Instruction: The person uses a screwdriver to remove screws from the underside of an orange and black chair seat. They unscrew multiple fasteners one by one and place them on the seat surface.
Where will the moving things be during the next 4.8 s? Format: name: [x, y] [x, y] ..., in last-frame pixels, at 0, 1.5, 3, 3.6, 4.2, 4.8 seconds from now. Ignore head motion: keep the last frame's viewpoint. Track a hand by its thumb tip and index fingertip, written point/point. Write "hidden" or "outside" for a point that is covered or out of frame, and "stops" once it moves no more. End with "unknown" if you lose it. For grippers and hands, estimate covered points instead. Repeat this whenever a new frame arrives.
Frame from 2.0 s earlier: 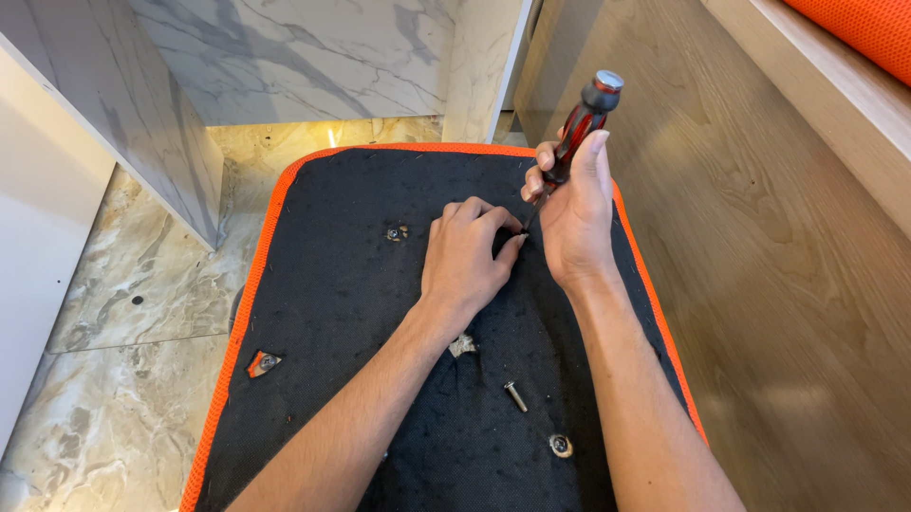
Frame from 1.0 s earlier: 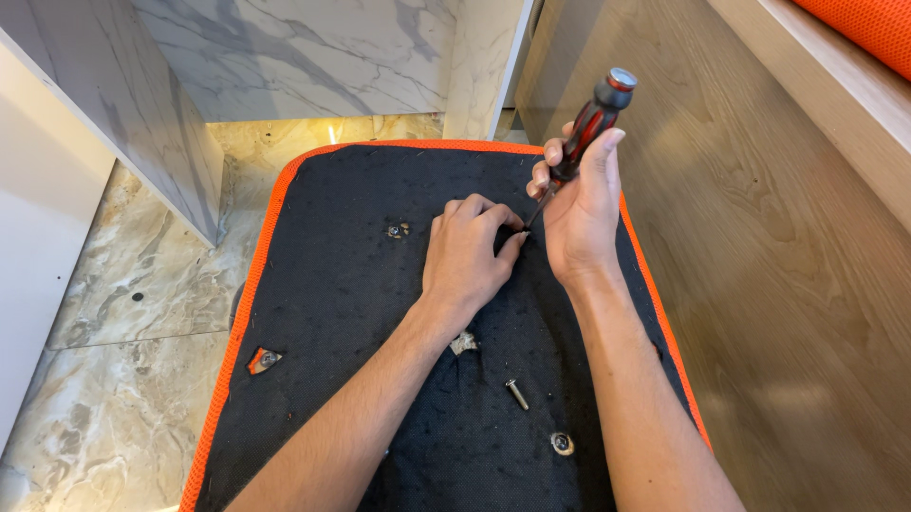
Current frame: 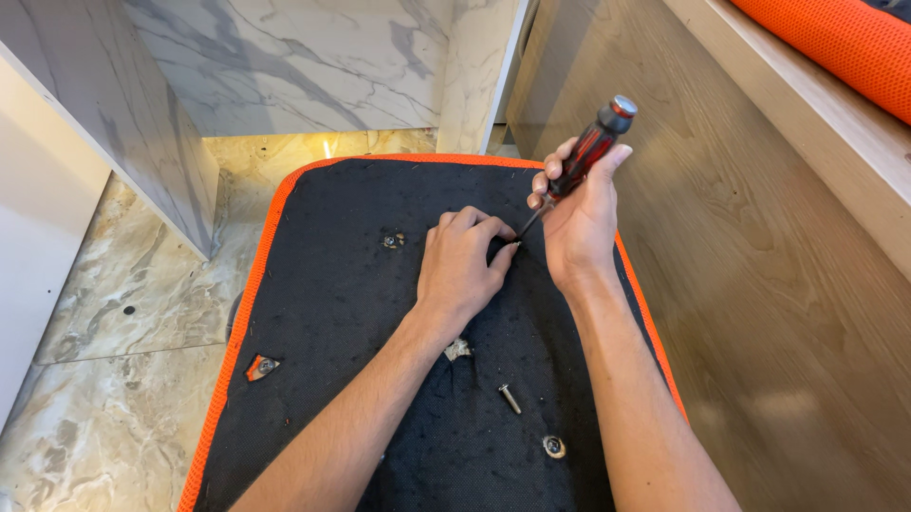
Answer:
red and black screwdriver: [578, 164] [556, 156] [552, 159] [553, 155] [557, 153] [558, 163]
left hand: [513, 251]/[509, 238] [526, 260]/[512, 220] stops
right hand: [633, 145]/[569, 152] [592, 141]/[553, 148] [604, 139]/[534, 153] [589, 143]/[544, 153] [601, 145]/[553, 158] [618, 144]/[548, 154]

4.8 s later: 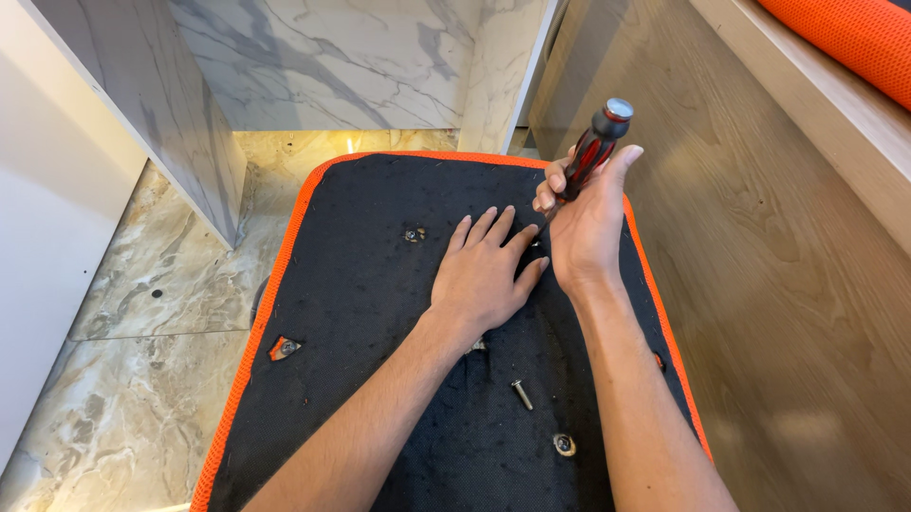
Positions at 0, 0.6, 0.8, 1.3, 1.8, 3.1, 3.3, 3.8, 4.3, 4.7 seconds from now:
red and black screwdriver: [582, 166] [583, 170] [582, 160] [592, 160] [583, 158] [612, 170] [632, 192] [611, 224] stops
left hand: [542, 263]/[530, 224] [538, 261]/[511, 209] [540, 260]/[511, 212] [540, 258]/[512, 214] [541, 259]/[513, 215] [539, 259]/[535, 229] [534, 258]/[534, 234] [533, 246]/[526, 225] [526, 244]/[523, 220] [535, 239]/[535, 228]
right hand: [645, 149]/[571, 158] [631, 145]/[568, 159] [623, 154]/[580, 151] [640, 150]/[575, 156] [624, 153]/[572, 157] [670, 162]/[600, 157] [678, 172]/[629, 171] [641, 193]/[605, 202] [639, 194]/[605, 202] [647, 195]/[613, 205]

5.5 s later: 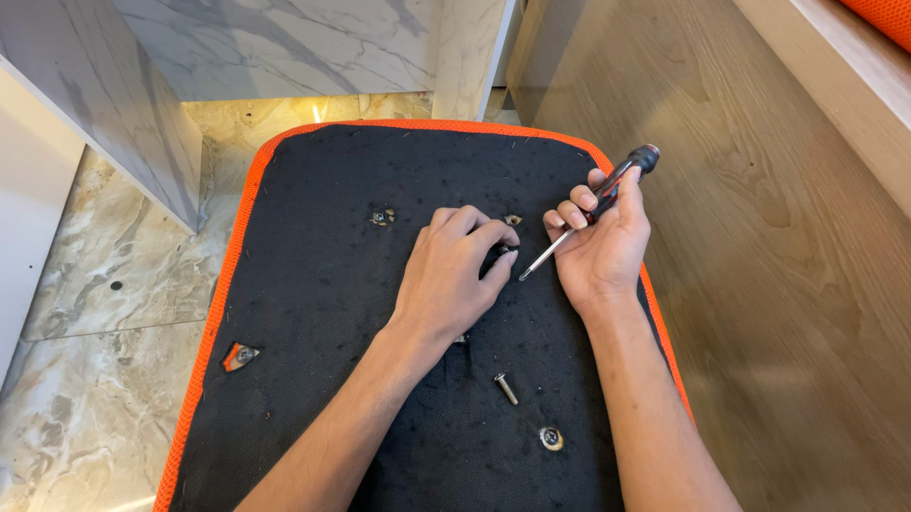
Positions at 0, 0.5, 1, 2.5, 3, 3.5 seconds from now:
red and black screwdriver: [598, 206] [590, 192] [493, 102] [397, 107] [395, 117] [397, 126]
left hand: [511, 257]/[510, 244] [426, 271]/[409, 221] [385, 284]/[378, 237] [391, 215]/[380, 207] stops
right hand: [644, 169]/[599, 179] [611, 169]/[584, 160] [484, 90]/[495, 43] [407, 58]/[376, 59] [418, 42]/[386, 86] [421, 66]/[391, 111]

